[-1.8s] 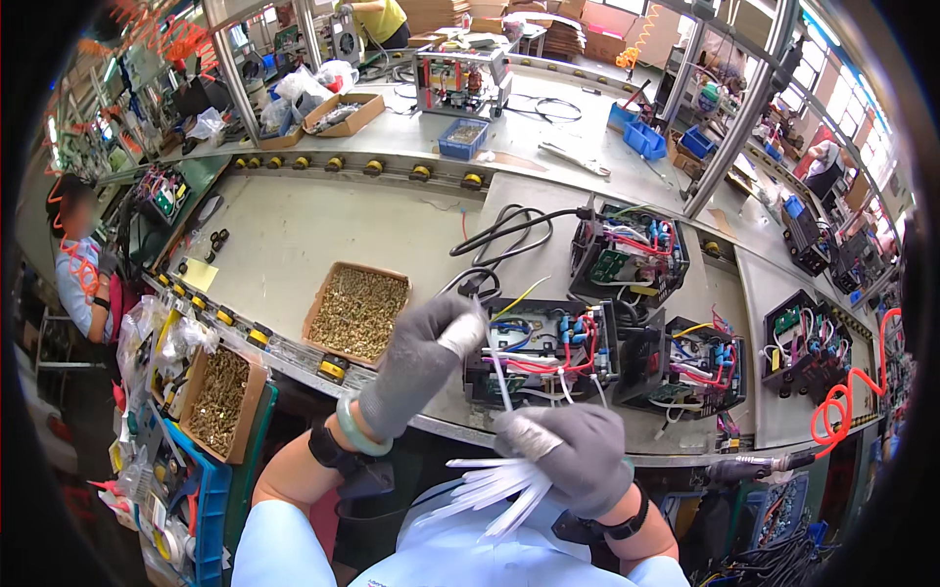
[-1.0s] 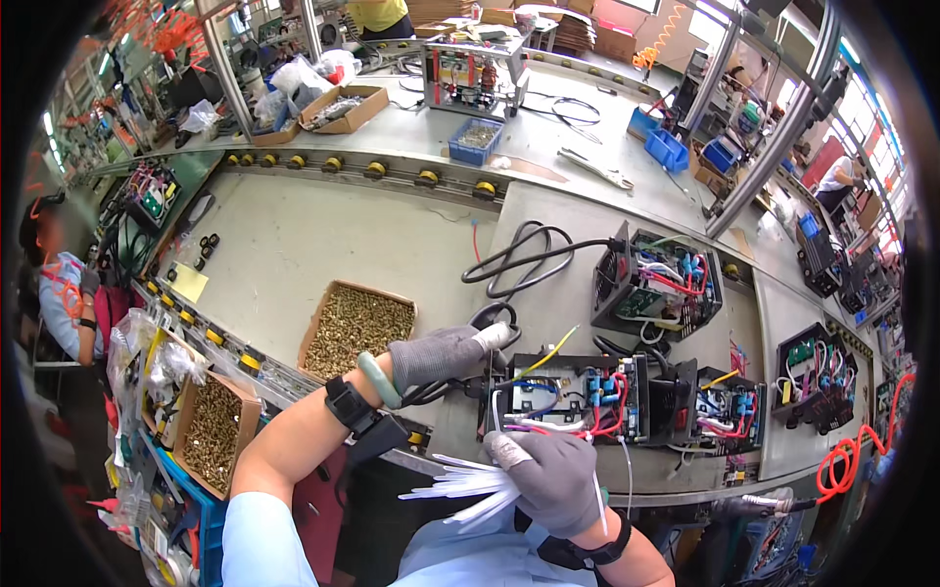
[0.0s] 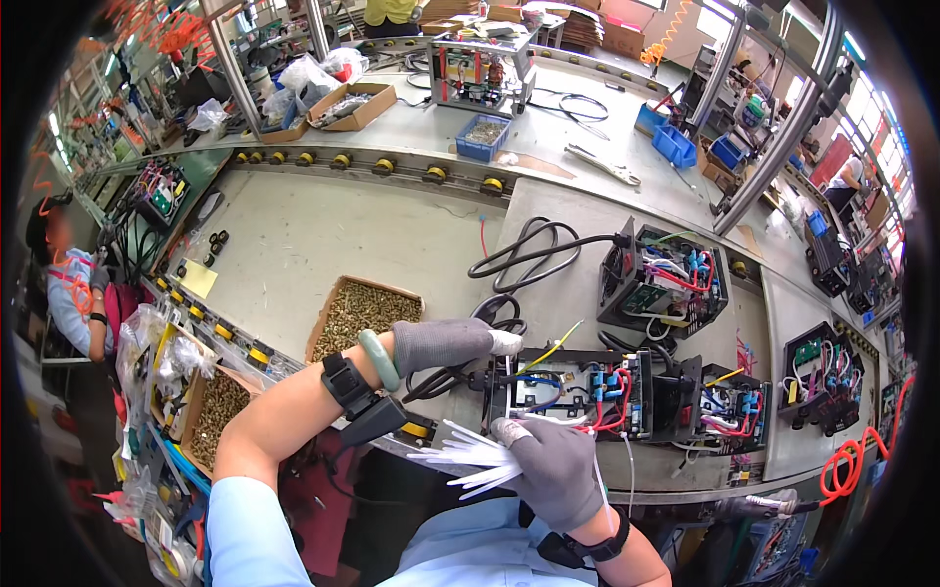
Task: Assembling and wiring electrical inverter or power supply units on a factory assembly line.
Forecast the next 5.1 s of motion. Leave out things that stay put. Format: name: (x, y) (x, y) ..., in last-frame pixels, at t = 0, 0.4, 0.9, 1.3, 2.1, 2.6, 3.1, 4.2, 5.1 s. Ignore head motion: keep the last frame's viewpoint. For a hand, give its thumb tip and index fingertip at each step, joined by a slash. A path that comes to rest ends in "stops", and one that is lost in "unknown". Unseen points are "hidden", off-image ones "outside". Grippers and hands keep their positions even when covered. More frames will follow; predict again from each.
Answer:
bundle of white zip ties: (485, 461) (489, 425) (564, 341) (568, 339) (506, 364) (538, 352) (503, 353) (642, 438) (704, 493)
white zip tie: (508, 387) (514, 378) (521, 365) (527, 354) hidden hidden hidden (517, 356) (517, 356)
left hand: (515, 344)/(500, 359) (517, 356)/(509, 349) (514, 369)/(518, 360) (514, 363)/(512, 352) (514, 379)/(515, 362) (505, 386)/(512, 375) (498, 384)/(507, 373) (653, 406)/(658, 382) (712, 467)/(708, 468)
right hand: (503, 458)/(499, 425) (517, 429)/(503, 409) (532, 364)/(529, 355) (533, 371)/(530, 342) (537, 369)/(531, 357) (518, 374)/(519, 374) (518, 373)/(516, 357) (618, 461)/(582, 468) (682, 497)/(670, 489)

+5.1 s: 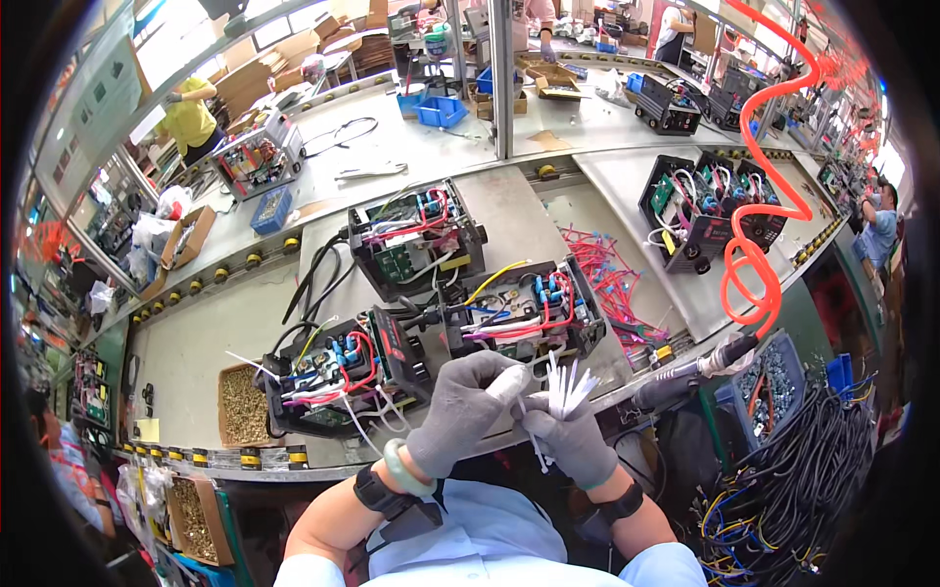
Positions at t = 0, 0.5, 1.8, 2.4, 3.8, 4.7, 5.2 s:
bundle of white zip ties: (562, 402) (601, 362) (587, 331) (581, 340) (579, 326) (576, 422) (558, 426)
white zip tie: (526, 412) (562, 341) hidden (551, 350) (559, 332) (558, 356) (559, 342)
left hand: (524, 376)/(526, 378) (531, 335)/(522, 323) (542, 305)/(535, 276) (537, 303)/(518, 276) (541, 333)/(543, 324) (538, 339)/(544, 318) (453, 333)/(455, 348)
right hand: (527, 419)/(513, 416) (571, 365)/(559, 352) (546, 336)/(559, 314) (557, 349)/(540, 348) (550, 333)/(544, 338) (542, 444)/(544, 453) (502, 425)/(496, 410)

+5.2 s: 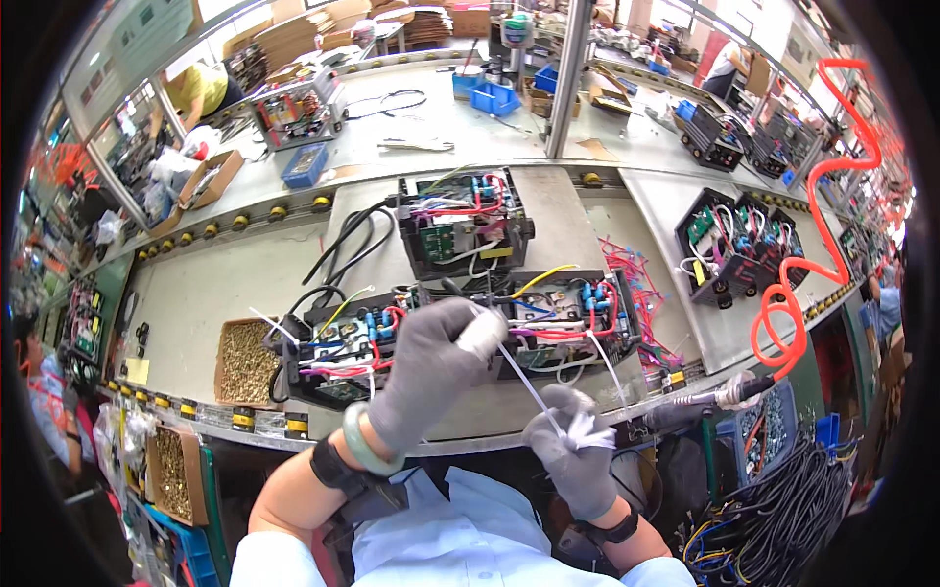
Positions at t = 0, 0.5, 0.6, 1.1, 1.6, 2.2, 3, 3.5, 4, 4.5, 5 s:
bundle of white zip ties: (585, 434) (564, 435) (544, 435) (557, 368) (504, 391) (530, 384) (487, 353) (480, 364) (530, 273) (530, 274) (514, 278)
white zip tie: (521, 376) (489, 331) (499, 321) (499, 256) (495, 279) (494, 270) (507, 286) (514, 294) hidden hidden hidden
left hand: (503, 328)/(501, 344) (503, 255)/(496, 269) (501, 253)/(490, 258) (515, 274)/(495, 304) (521, 272)/(498, 309) (514, 271)/(497, 311) (513, 302)/(504, 289) (522, 285)/(520, 277) (496, 304)/(498, 289) (499, 296)/(499, 287) (500, 301)/(508, 290)
right hand: (531, 427)/(526, 411) (546, 394)/(547, 373) (541, 396)/(541, 376) (534, 368)/(549, 325) (521, 362)/(511, 341) (525, 349)/(529, 334) (502, 336)/(499, 325) (503, 344)/(492, 329) (516, 281)/(520, 277) (510, 296)/(515, 279) (506, 297)/(510, 276)

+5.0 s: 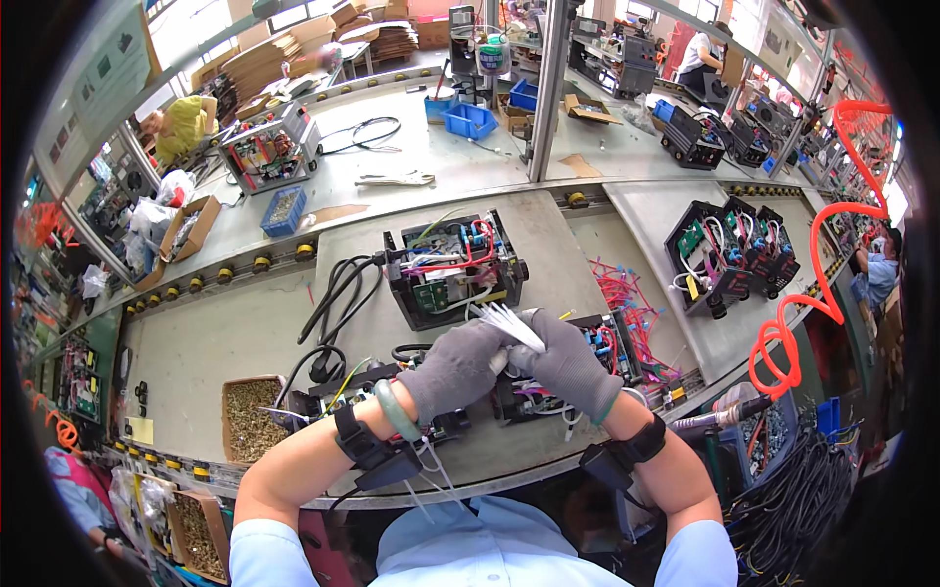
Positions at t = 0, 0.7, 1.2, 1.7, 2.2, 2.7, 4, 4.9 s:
bundle of white zip ties: (517, 329) (502, 360) (502, 329) (533, 326) (520, 331) (542, 441) (569, 469) (634, 436)
white zip tie: hidden hidden hidden hidden hidden hidden (522, 499) (613, 418)
left hand: (505, 353)/(511, 339) (507, 357)/(504, 344) (496, 338)/(495, 325) (514, 359)/(521, 344) (508, 332)/(503, 321) (524, 477)/(524, 468) (527, 469)/(532, 467) (600, 405)/(612, 393)
right hand: (511, 350)/(512, 326) (525, 350)/(516, 337) (511, 341)/(505, 322) (533, 346)/(524, 326) (523, 341)/(523, 317) (518, 462)/(512, 435) (542, 490)/(524, 495) (608, 441)/(597, 436)

